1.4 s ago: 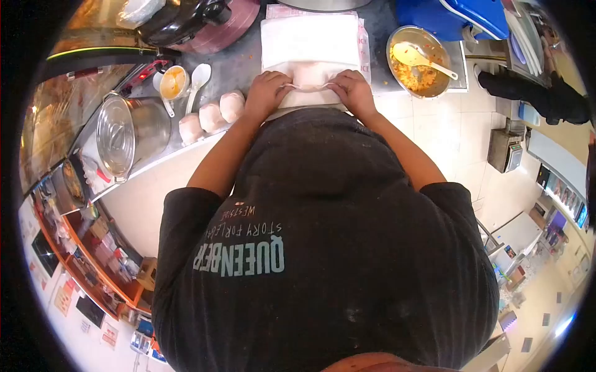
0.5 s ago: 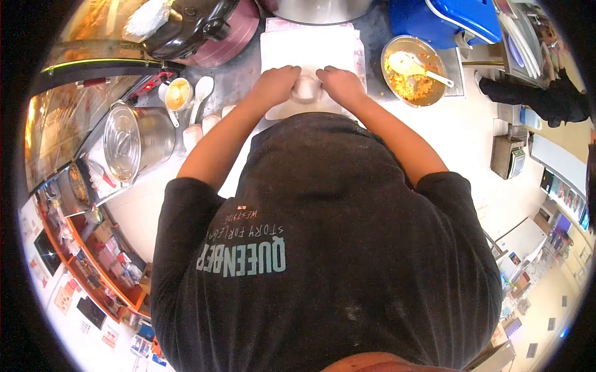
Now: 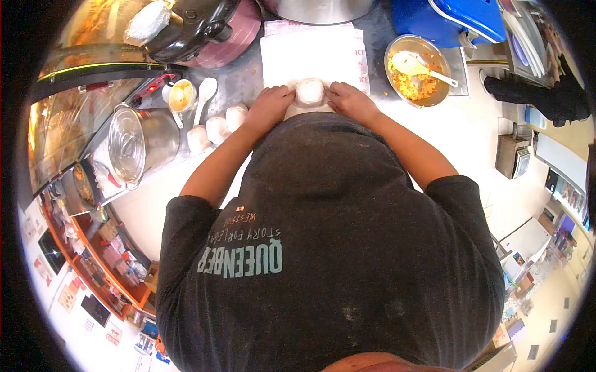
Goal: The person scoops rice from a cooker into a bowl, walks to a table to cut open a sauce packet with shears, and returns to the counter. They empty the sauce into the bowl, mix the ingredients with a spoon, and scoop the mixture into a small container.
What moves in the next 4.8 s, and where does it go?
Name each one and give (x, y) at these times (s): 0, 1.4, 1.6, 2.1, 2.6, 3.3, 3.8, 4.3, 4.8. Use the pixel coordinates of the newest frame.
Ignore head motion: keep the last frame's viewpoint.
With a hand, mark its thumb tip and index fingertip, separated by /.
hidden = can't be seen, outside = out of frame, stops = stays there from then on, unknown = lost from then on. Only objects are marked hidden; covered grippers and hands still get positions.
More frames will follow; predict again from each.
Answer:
paper-wrapped rice ball: (309, 91) (240, 82) (223, 82) (223, 91) stops
left hand: (289, 102)/(295, 96) (239, 94)/(232, 74) (214, 94)/(214, 72) (229, 85)/(231, 70) (347, 73)/(347, 63) (308, 113)/(300, 105) (302, 106)/(293, 97) stops
right hand: (333, 105)/(326, 92) (292, 78)/(286, 82) (311, 71)/(302, 75) (424, 64)/(426, 57) outside outside outside outside outside

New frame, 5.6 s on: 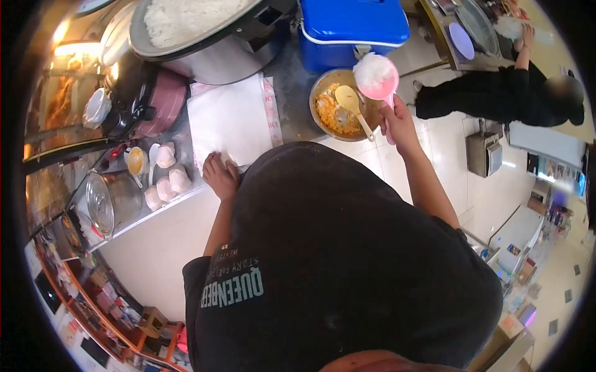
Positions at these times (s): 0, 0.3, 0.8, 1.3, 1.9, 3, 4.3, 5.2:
pink rice scoop: (378, 80) (356, 105) (331, 67) outside (148, 19) outside (347, 55) (228, 126)
left hand: (227, 162)/(218, 154) (229, 161)/(219, 153) (225, 163)/(215, 154) (222, 166)/(212, 158) (220, 165)/(210, 158) (222, 164)/(212, 156) (226, 160)/(215, 152) (216, 218)/(209, 213)
right hand: (382, 104)/(378, 100) (369, 121)/(372, 107) (349, 94)/(341, 94) outside outside outside (364, 79)/(359, 88) (250, 133)/(248, 136)

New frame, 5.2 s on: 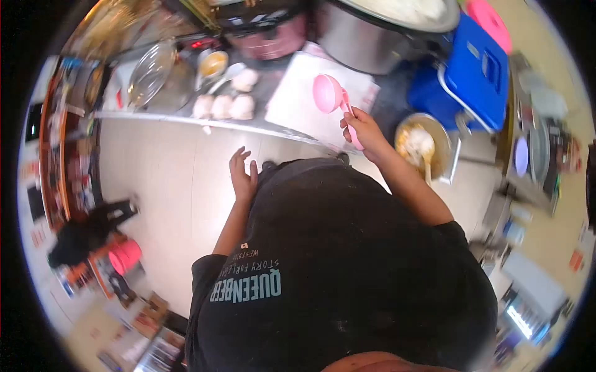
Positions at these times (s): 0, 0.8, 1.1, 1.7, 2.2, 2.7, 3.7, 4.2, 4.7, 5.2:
pink rice scoop: (330, 95) outside hidden hidden hidden hidden hidden hidden hidden hidden
orange sauce packet: hidden hidden hidden hidden hidden (63, 58) hidden (78, 247) (82, 256) (121, 272)
left hand: (252, 162)/(249, 154) (202, 245)/(202, 245) (185, 218)/(185, 217) (171, 232)/(175, 233) (111, 212)/(114, 213) (98, 183)/(100, 185) (97, 192)/(100, 194) (91, 256)/(92, 257) (83, 257)/(86, 258) (122, 269)/(122, 266)
right hand: (344, 114)/(339, 115) outside (122, 85)/(127, 81) (89, 187)/(88, 184) (62, 93)/(66, 89) (64, 57)/(66, 54) unknown

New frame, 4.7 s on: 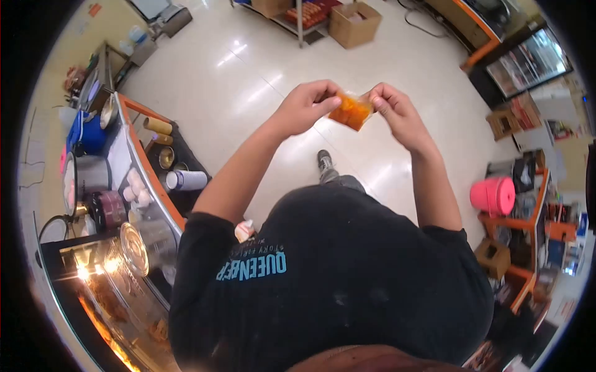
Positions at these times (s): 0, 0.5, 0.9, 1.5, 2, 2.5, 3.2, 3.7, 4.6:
orange sauce packet: (351, 111) (226, 52) (217, 4) outside outside outside outside outside outside
left hand: (337, 101)/(340, 100) (218, 55)/(216, 58) (210, 3)/(210, 4) outside outside outside outside outside outside
right hand: (372, 100)/(369, 107) (243, 40)/(243, 38) (349, 87)/(353, 89) (347, 19)/(349, 22) outside outside outside stops

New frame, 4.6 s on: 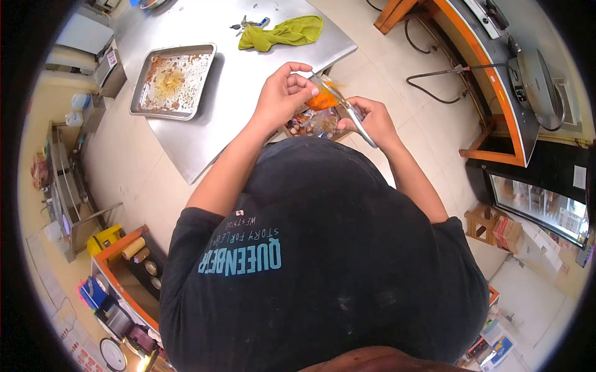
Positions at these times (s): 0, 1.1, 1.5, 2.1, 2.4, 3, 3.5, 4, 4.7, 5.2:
orange sauce packet: (323, 97) (184, 184) (137, 278) (103, 291) (91, 289) (94, 287) (96, 289) (94, 283) stops
white-handled kitchen shears: (347, 109) (282, 87) (253, 76) stops
left hand: (316, 90)/(312, 72) (176, 192)/(161, 184) (136, 284)/(131, 282) (104, 298)/(104, 297) (93, 289)/(93, 289) (95, 287)/(96, 285) (95, 287)/(94, 284) (94, 282)/(95, 279) stops
right hand: (335, 127)/(343, 110) (281, 101)/(288, 85) (192, 131)/(193, 117) (106, 289)/(104, 287) (91, 288)/(91, 287) (93, 285)/(93, 284) (94, 286)/(95, 287) (93, 282)/(94, 280) stops

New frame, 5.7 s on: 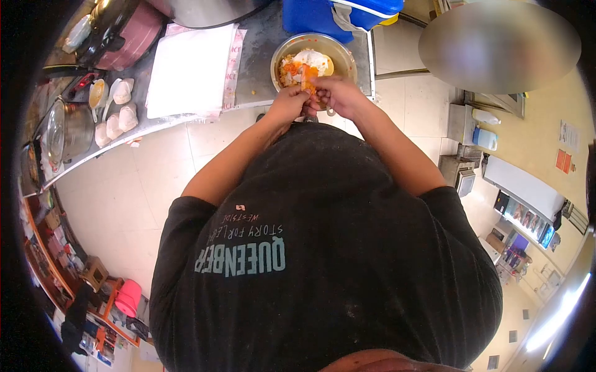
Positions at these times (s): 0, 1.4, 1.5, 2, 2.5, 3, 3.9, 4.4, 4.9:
orange sauce packet: (308, 81) (370, 187) (368, 244) outside hidden hidden hidden hidden hidden
left hand: (309, 93)/(315, 98) (306, 129)/(304, 129) (321, 153)/(317, 150) (339, 293)/(341, 286) (318, 266)/(323, 257) (259, 214)/(265, 207) (276, 81)/(277, 83) (277, 83)/(280, 83) (278, 82)/(282, 82)
right hand: (313, 78)/(312, 82) (359, 197)/(363, 194) (357, 247)/(358, 245) (288, 371)/(283, 371) (264, 271)/(259, 271) (320, 246)/(319, 242) (341, 78)/(335, 70) (349, 79)/(351, 87) (331, 71)/(343, 73)

